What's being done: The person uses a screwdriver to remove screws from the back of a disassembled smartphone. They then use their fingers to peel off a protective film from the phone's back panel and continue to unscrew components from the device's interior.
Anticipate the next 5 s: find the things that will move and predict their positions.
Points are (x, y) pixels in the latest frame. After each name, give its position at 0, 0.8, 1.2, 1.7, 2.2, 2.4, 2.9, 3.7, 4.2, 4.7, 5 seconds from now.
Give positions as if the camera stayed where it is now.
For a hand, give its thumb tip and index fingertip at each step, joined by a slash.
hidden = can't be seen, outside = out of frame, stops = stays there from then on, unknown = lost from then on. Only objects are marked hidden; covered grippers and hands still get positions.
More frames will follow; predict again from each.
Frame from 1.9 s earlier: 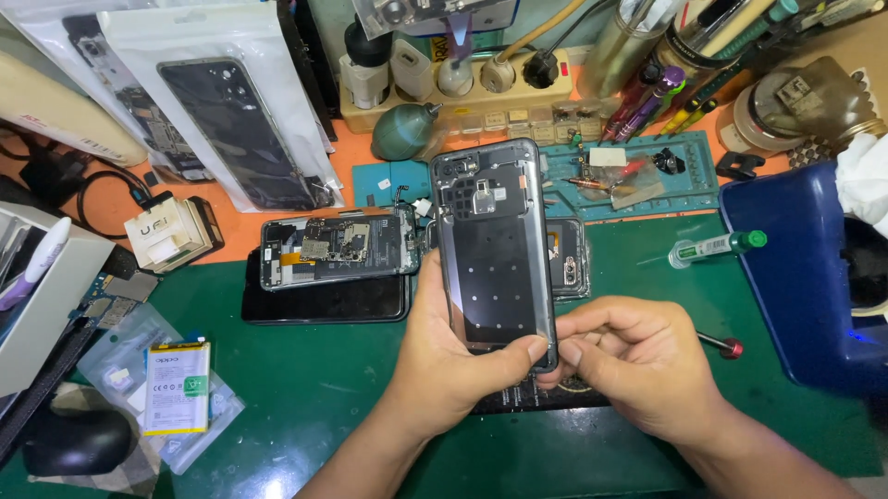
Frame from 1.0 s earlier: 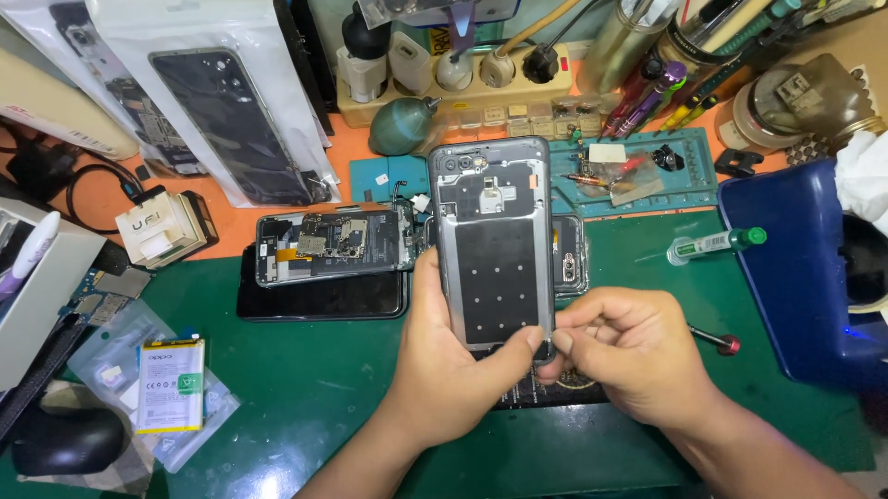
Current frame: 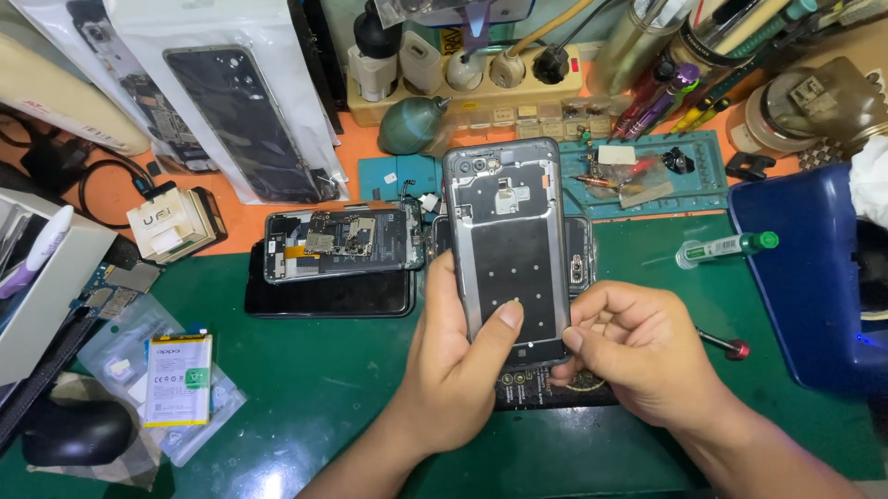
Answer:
black smartphone with back cover removed: (505, 252) (506, 255) (479, 247) (504, 283) (562, 370) (560, 379) (548, 403) stops
precision screwdriver with red cap: (713, 341) (713, 341) (713, 341) (713, 341) (697, 336) (691, 334) (677, 330) (706, 349) (725, 348) (700, 400) (682, 411)
left hand: (511, 306)/(500, 255) (504, 302)/(498, 259) (546, 320)/(475, 256) (527, 319)/(470, 244) (517, 413)/(567, 324) (514, 418)/(559, 340) (520, 296)/(517, 289) (515, 281)/(504, 286) (507, 279)/(498, 283) (579, 353)/(561, 322) (578, 361)/(563, 329)
right hand: (563, 338)/(575, 332) (572, 329)/(567, 344) (557, 342)/(558, 316) (565, 336)/(565, 302) (595, 332)/(568, 331) (594, 360)/(591, 331) (693, 342)/(710, 323) (707, 350)/(718, 350) (719, 362)/(737, 334) (699, 402)/(705, 405) (687, 410)/(691, 415)

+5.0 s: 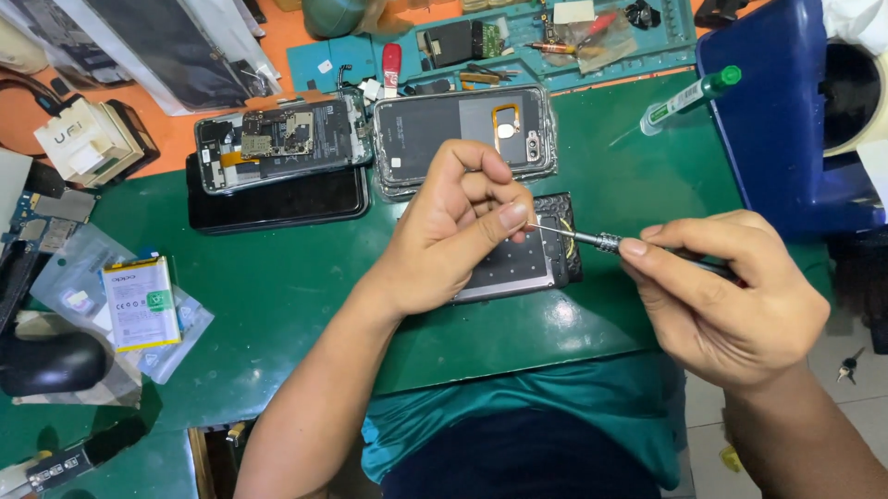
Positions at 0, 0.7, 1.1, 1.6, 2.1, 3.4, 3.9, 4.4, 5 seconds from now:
precision screwdriver with red cap: (617, 245) (619, 244) (590, 283) (560, 282) (545, 283) (567, 281) (557, 285) (622, 282) (667, 260)
left hand: (515, 213)/(499, 185) (541, 234)/(530, 207) (532, 280)/(521, 256) (524, 278)/(517, 257) (518, 309)/(508, 262) (505, 297)/(510, 253) (505, 299)/(515, 245) (530, 283)/(522, 234) (457, 163)/(453, 158)
right hand: (628, 251)/(630, 252) (629, 254)/(628, 239) (611, 302)/(604, 285) (585, 305)/(581, 286) (609, 310)/(558, 281) (639, 283)/(616, 293) (616, 298)/(606, 304) (627, 305)/(642, 274) (655, 266)/(666, 254)

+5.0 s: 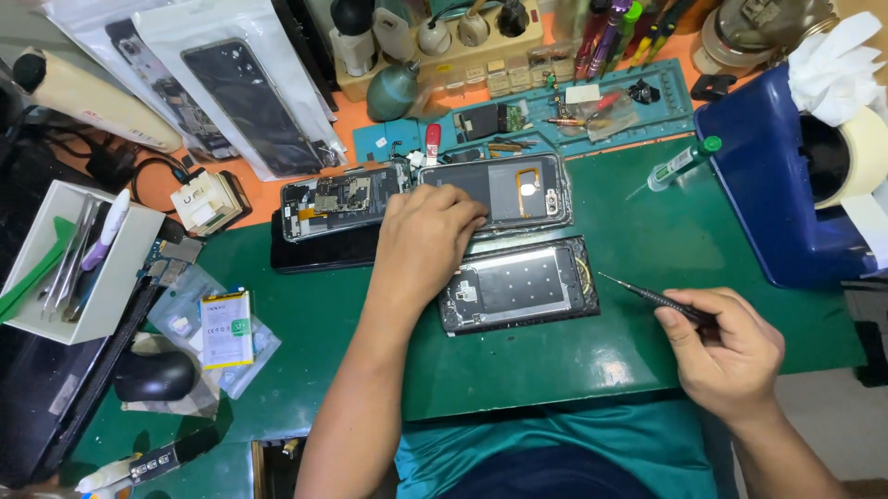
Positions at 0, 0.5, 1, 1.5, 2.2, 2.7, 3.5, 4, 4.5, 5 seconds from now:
precision screwdriver with red cap: (672, 304) (665, 303) (608, 295) (562, 268) (573, 260) (583, 292) (569, 285) (580, 285) (569, 270) (611, 278)
left hand: (484, 220)/(481, 216) (473, 210)/(476, 214) (474, 227)/(479, 250) (488, 236)/(496, 257) (503, 240)/(504, 252) (523, 257)/(524, 238) (470, 216)/(474, 208) (479, 220)/(475, 212) (460, 200)/(464, 211) (485, 217)/(480, 212)
right hand: (662, 309)/(671, 298) (666, 310)/(674, 301) (605, 305)/(617, 281) (576, 280)/(571, 273) (585, 270)/(581, 257) (606, 306)/(600, 287) (640, 290)/(593, 275) (654, 278)/(628, 287) (596, 286)/(602, 267) (621, 303)/(614, 272)

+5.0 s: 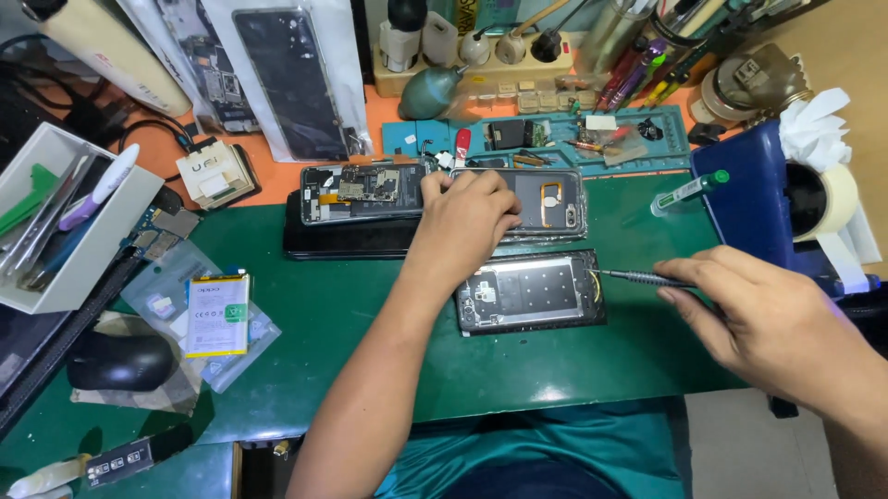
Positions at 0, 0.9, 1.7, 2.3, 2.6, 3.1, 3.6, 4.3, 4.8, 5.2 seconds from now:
precision screwdriver with red cap: (658, 280) (646, 263) (621, 276) (617, 247) (608, 243) (630, 279) (618, 275) (613, 286) (568, 296) (522, 314)
left hand: (520, 221)/(513, 216) (523, 217)/(520, 211) (523, 198)/(514, 204) (527, 207)/(514, 181) (533, 209)/(517, 181) (578, 260)/(586, 227) (550, 328)/(548, 272) (533, 288)/(534, 248) (474, 340)/(458, 262) (493, 339)/(471, 259)
right hand: (665, 303)/(661, 274) (653, 279)/(650, 256) (633, 292)/(630, 271) (634, 261)/(631, 248) (625, 259)/(621, 246) (651, 293)/(638, 270) (639, 286)/(634, 269) (634, 302)/(632, 282) (585, 311)/(576, 293) (549, 331)/(539, 314)

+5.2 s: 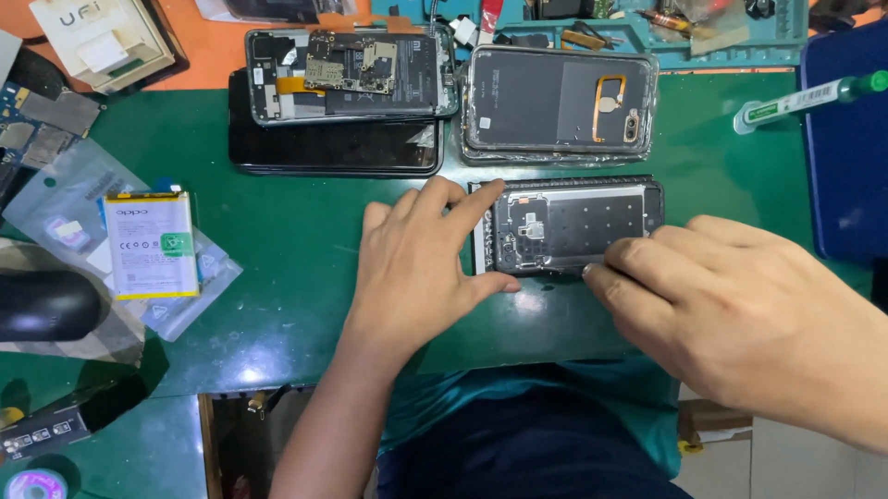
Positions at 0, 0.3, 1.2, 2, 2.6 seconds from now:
black smartphone with back cover removed: (579, 226) (531, 226) stops
precision screwdriver with red cap: (574, 273) (575, 265) (536, 224) (524, 245) hidden
right hand: (613, 300)/(600, 274) (610, 292)/(599, 267) (561, 235)/(561, 214) (555, 257)/(544, 233) (562, 254)/(528, 247)

